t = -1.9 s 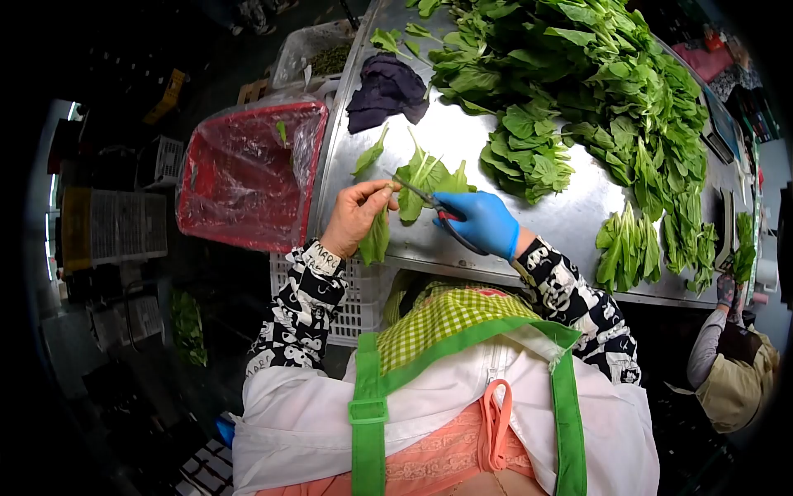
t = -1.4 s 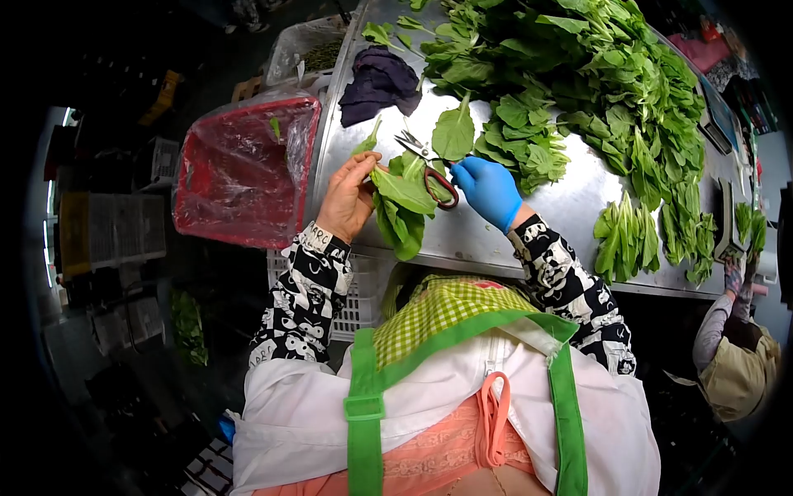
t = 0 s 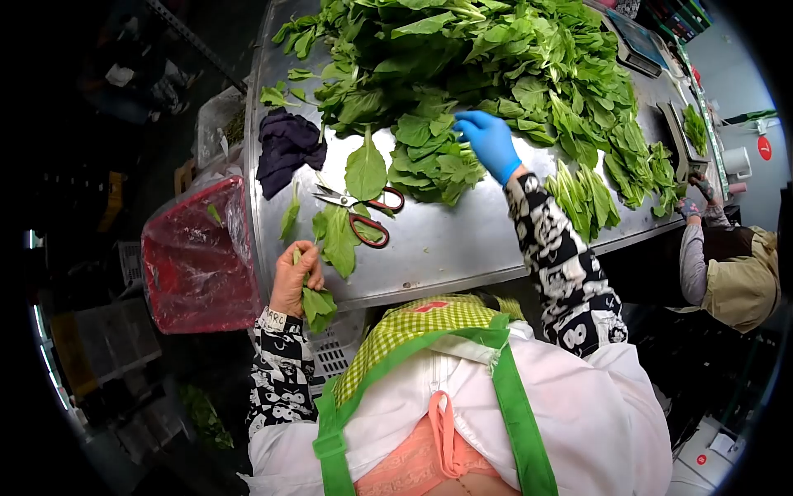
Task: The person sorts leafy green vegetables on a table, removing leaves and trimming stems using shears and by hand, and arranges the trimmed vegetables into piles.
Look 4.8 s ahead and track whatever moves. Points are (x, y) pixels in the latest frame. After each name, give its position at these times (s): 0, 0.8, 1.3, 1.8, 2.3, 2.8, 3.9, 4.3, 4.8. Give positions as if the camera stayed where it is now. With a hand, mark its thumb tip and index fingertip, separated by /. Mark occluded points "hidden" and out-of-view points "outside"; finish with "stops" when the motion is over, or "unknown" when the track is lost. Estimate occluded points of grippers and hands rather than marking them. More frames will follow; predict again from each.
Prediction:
bunch of leafy greens: (315, 298) (332, 276) (350, 275) (349, 274) (333, 270) (350, 281) (318, 278) stops
left hand: (311, 247)/(311, 246) (344, 241)/(339, 238) (375, 247)/(369, 240) (358, 244)/(352, 240) (324, 232)/(338, 235) (342, 240)/(351, 244) (286, 245)/(293, 245) (293, 238)/(302, 232) (342, 265)/(330, 262)
right hand: (459, 121)/(453, 117) (426, 138)/(430, 133) (359, 218)/(376, 236) (352, 217)/(353, 209) (465, 110)/(464, 103) (463, 111)/(459, 105) (316, 202)/(317, 184) (316, 247)/(307, 226) (350, 209)/(344, 203)

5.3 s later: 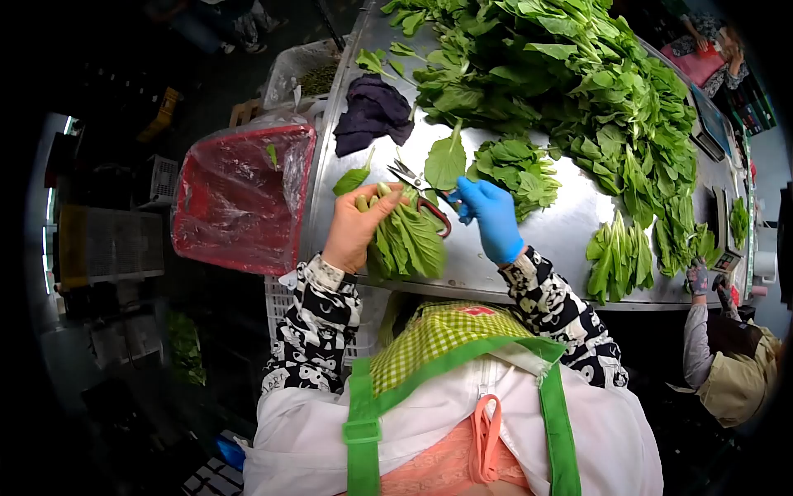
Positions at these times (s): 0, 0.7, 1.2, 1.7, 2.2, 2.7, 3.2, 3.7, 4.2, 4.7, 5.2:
bunch of leafy greens: (403, 233) (436, 218) (545, 251) (598, 252) (601, 268) (601, 260) (608, 264) stops
bunch of leafy greens: hidden hidden hidden hidden hidden hidden hidden hidden (508, 162) (518, 171) (451, 226)
left hand: (394, 194)/(399, 184) (411, 170)/(428, 173) (544, 207)/(547, 208) (603, 241)/(582, 241) (603, 257)/(576, 225) (601, 246)/(595, 221) (617, 261)/(606, 234) (580, 170)/(574, 163) (531, 167)/(534, 151) (533, 172)/(531, 149) (458, 205)/(452, 177)
right hand: (462, 180)/(455, 197) (439, 256)/(482, 180) (548, 268)/(562, 233) (591, 265)/(620, 248) (630, 231)/(629, 225) (624, 243)/(621, 243) (643, 236)/(642, 241) (642, 215)/(647, 209) (587, 204)/(592, 192) (546, 163)/(567, 138) (465, 183)/(464, 178)

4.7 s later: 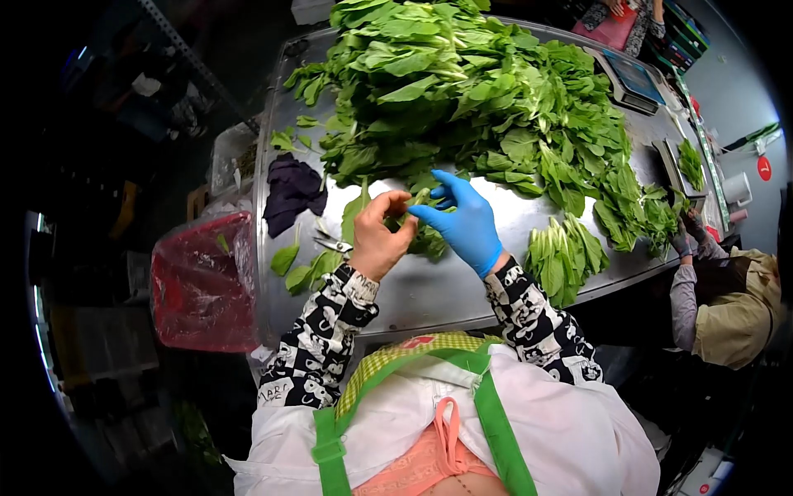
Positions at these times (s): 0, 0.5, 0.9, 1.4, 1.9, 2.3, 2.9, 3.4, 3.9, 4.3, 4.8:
bunch of leafy greens: (399, 221) (354, 285) (312, 293) (314, 291) (333, 297) (318, 302) (326, 283) (340, 278) (347, 271) (344, 283) (323, 327)
left hand: (414, 217)/(406, 197) (356, 266)/(346, 243) (304, 280)/(305, 266) (284, 273)/(299, 256) (310, 269)/(323, 263) (314, 279)/(328, 278) (296, 261)/(303, 258) (305, 257)/(310, 256) (311, 255)/(325, 244) (321, 265)/(334, 257) (335, 320)/(341, 326)
right hand: (417, 208)/(439, 173) (353, 247)/(354, 242) (327, 244)/(331, 243) (321, 250)/(321, 259) (327, 274)/(336, 277) (351, 268)/(360, 265) (346, 257)/(347, 257) (388, 262)/(387, 262) (362, 284)/(358, 281) (361, 301)/(363, 288) (390, 296)/(391, 292)

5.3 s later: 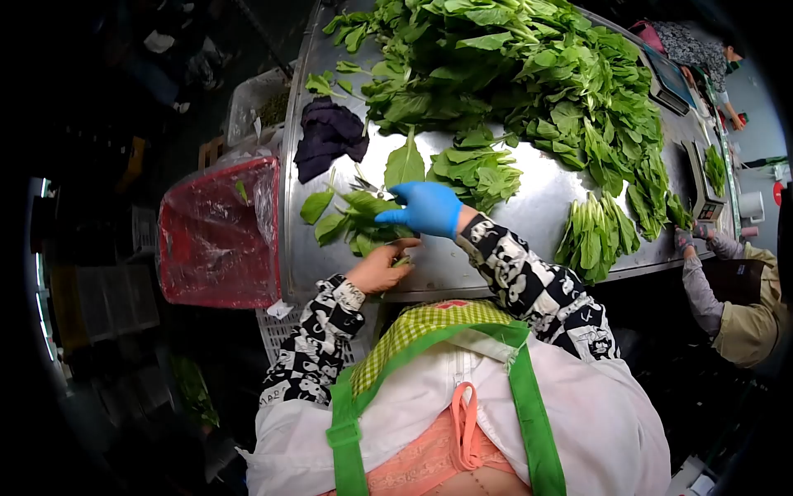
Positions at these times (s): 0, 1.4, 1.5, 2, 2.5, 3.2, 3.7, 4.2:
bunch of leafy greens: (394, 260) (390, 230) (387, 232) (386, 227) (367, 259) (370, 282) (352, 260) (348, 257)
left hand: (409, 266)/(416, 251) (418, 228)/(410, 221) (412, 229)/(404, 222) (397, 224)/(389, 213) (376, 232)/(362, 236) (383, 255)/(375, 252) (332, 226)/(340, 216) (321, 216)/(332, 220)
right hand: (386, 215)/(395, 201) (507, 149)/(509, 142) (510, 140)/(513, 133) (409, 217)/(415, 209) (403, 182)/(396, 185) (381, 201)/(382, 213) (405, 227)/(405, 219) (409, 218)/(409, 210)

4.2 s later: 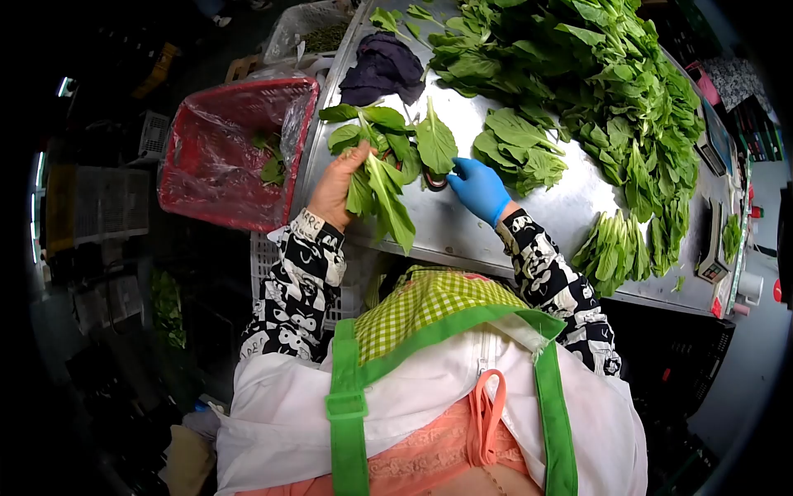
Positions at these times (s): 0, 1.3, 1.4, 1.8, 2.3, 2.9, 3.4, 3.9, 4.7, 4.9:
red-handled shears: (424, 175) (424, 175) (424, 175) (424, 175) (424, 175) (424, 175) (424, 175) (424, 175) (424, 175) (409, 154)
bunch of leafy greens: (380, 195) (412, 187) (408, 195) (348, 220) (348, 223) (406, 178) (439, 201) (404, 200) (371, 204) (364, 208)
pale-stemmed green leaf: hidden hidden (415, 216) (448, 222) (359, 126) stops
left hand: (364, 144)/(373, 152) (405, 142)/(403, 149) (407, 147)/(401, 150) (375, 216)/(366, 213) (371, 186)/(372, 197) (440, 156)/(436, 155) (468, 165)/(461, 155) (420, 173)/(416, 161) (371, 153)/(385, 156) (355, 146)/(376, 151)
right hand: (451, 175)/(451, 166) (432, 204)/(451, 163) (419, 216)/(429, 184) (468, 212)/(461, 211) (535, 130)/(538, 115) (543, 127)/(545, 120) (491, 141)/(484, 137) (438, 147)/(428, 129) (426, 175)/(437, 165) (417, 168)/(437, 142)

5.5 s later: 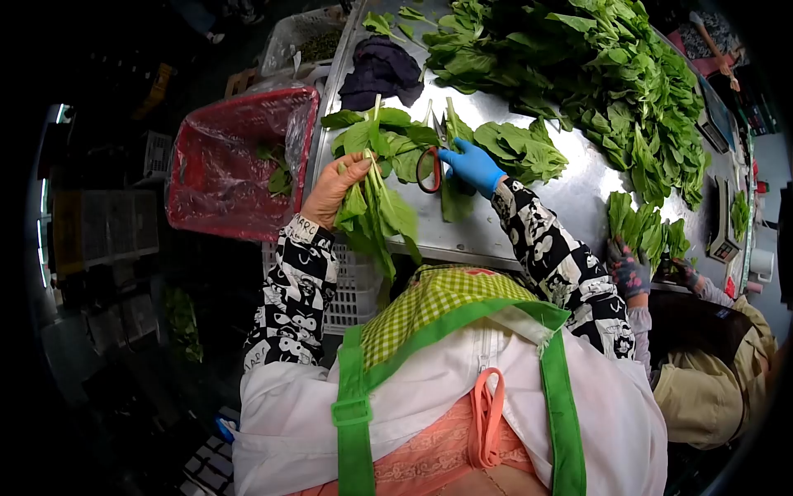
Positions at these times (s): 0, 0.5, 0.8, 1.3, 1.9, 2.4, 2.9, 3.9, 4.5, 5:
red-handled shears: (437, 156) (434, 177) (430, 180) (433, 184) (429, 126) stops
bunch of leafy greens: (374, 211) (366, 207) (366, 200) (365, 201) (384, 197) (383, 177) (358, 154) (394, 189) (445, 189) (402, 224)
left hand: (366, 162)/(379, 156) (377, 165)/(383, 156) (381, 165)/(383, 159) (381, 165)/(383, 158) (351, 142)/(369, 136) (359, 132)/(372, 128) (324, 114)/(335, 103) (416, 163)/(409, 160) (484, 167)/(472, 162) (413, 196)/(408, 189)
right hand: (439, 157)/(452, 151) (425, 204)/(433, 173) (425, 213)/(432, 182) (427, 200)/(428, 188) (432, 153)/(432, 146) (423, 174)/(426, 147) (401, 198)/(395, 166) (571, 168)/(573, 164) (515, 172)/(511, 168) (457, 147)/(444, 155)

